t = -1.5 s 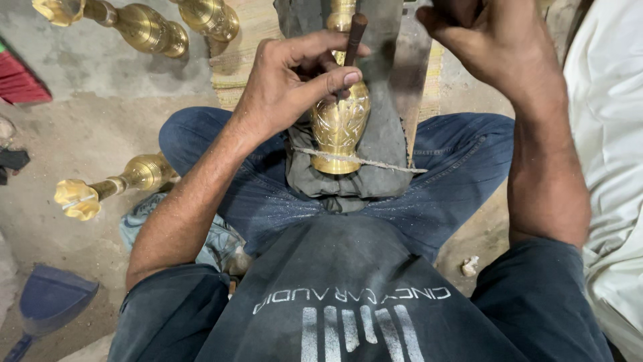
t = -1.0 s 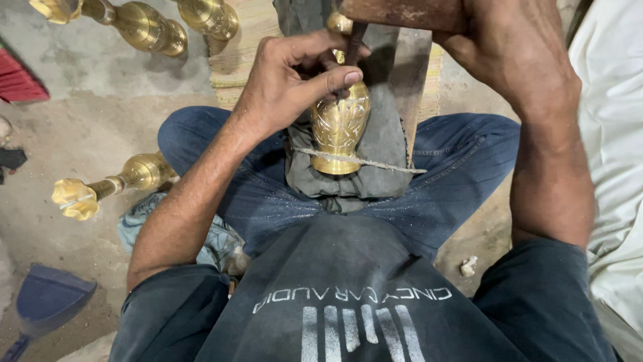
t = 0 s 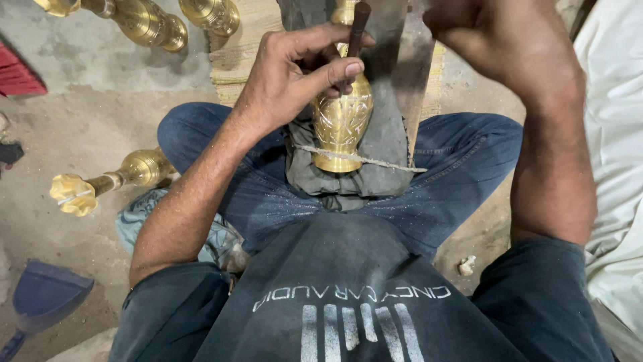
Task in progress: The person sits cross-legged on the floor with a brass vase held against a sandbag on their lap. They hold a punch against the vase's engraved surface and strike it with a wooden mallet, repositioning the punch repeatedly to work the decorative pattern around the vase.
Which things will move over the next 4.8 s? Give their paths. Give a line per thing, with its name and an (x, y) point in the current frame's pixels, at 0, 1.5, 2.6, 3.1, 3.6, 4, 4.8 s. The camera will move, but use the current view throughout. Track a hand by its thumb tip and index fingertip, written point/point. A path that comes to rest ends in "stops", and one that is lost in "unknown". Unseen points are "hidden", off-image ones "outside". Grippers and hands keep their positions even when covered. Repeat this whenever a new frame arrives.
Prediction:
wooden block mallet: (454, 12) (460, 3) (421, 9) (462, 4) (425, 8) (417, 12) (442, 9)
right hand: (445, 25)/(463, 14) (455, 25)/(469, 7) (440, 27)/(452, 18) (451, 15)/(466, 4) (455, 25)/(471, 15) (449, 28)/(449, 24) (437, 32)/(460, 6)

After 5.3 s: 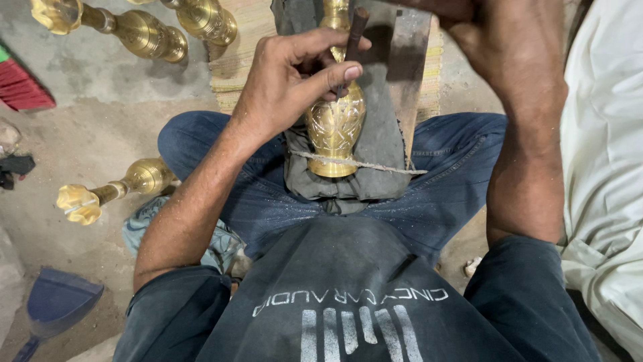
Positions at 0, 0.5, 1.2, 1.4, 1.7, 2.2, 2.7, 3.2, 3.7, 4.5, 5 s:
dark metal punch: (351, 50) (352, 48) (352, 52) (351, 53) (351, 53) (349, 55) (343, 66) (334, 84) (346, 96) (345, 94) (345, 89)
wooden block mallet: (442, 6) (428, 11) (457, 19) (456, 22) (422, 19) (461, 22) (397, 68) (407, 40) (510, 52) (516, 49) (458, 49)
left hand: (354, 72)/(361, 44) (355, 69)/(359, 37) (353, 72)/(361, 42) (353, 72)/(362, 42) (352, 72)/(362, 42) (348, 75)/(361, 42) (351, 89)/(341, 53) (344, 106)/(336, 76) (348, 114)/(347, 82) stops
right hand: (448, 16)/outside (437, 26)/(457, 12) (428, 32)/(460, 31) (427, 37)/(462, 35) (434, 43)/(463, 18) (443, 47)/(465, 13) (414, 89)/(419, 58) (454, 65)/(457, 30) (492, 79)/(487, 42) (474, 62)/(491, 33) (471, 71)/(473, 40)

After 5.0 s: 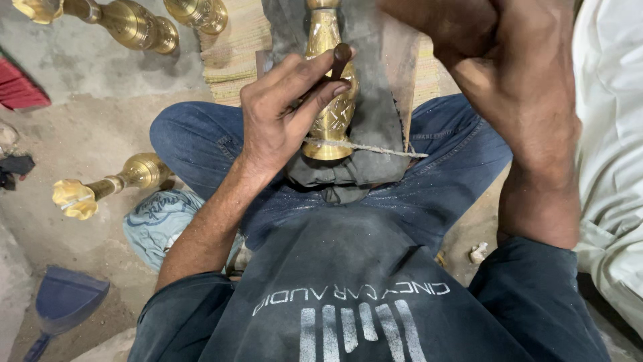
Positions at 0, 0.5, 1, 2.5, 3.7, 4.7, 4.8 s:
wooden block mallet: (452, 20) (441, 17) (461, 21) (514, 10) (399, 27) (399, 22) (447, 18)
right hand: (467, 44)/(467, 8) (485, 32)/(472, 4) (477, 44)/(483, 18) (472, 23)/(487, 22) (474, 50)/(473, 20) (458, 29)/(478, 22) (456, 31)/(477, 22)

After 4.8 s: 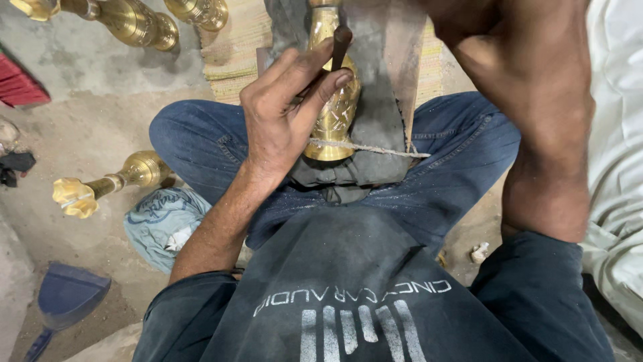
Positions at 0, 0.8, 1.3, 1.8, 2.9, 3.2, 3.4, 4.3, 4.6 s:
dark metal punch: (338, 58) (338, 58) (338, 67) (236, 62) (300, 97) (280, 81) (299, 92) (299, 104) (267, 79)
wooden block mallet: (452, 14) (412, 13) (413, 15) (338, 50) (349, 12) (339, 15) (357, 42) (378, 44) (353, 52)
engraved brass vase: (333, 90) (333, 90) (333, 90) (327, 88) (328, 77) (325, 76) (328, 77) (330, 74) (328, 82)
left hand: (343, 81)/(330, 49) (345, 81)/(332, 44) (342, 87)/(330, 57) (250, 69)/(240, 43) (297, 109)/(295, 89) (286, 92)/(285, 69) (297, 105)/(294, 86) (301, 114)/(297, 90) (280, 84)/(275, 68)
right hand: (461, 27)/(483, 19) (455, 32)/(474, 7) (463, 25)/outside (327, 110)/(364, 28) (329, 89)/(363, 19) (322, 76)/(358, 22) (349, 96)/(367, 32) (355, 101)/(375, 41) (327, 107)/(366, 39)

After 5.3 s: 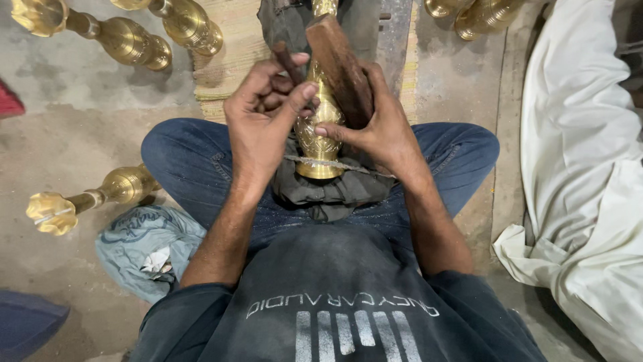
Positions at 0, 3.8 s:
dark metal punch: (294, 73) (321, 56)
left hand: (309, 87)/(300, 59) (331, 73)/(321, 48)

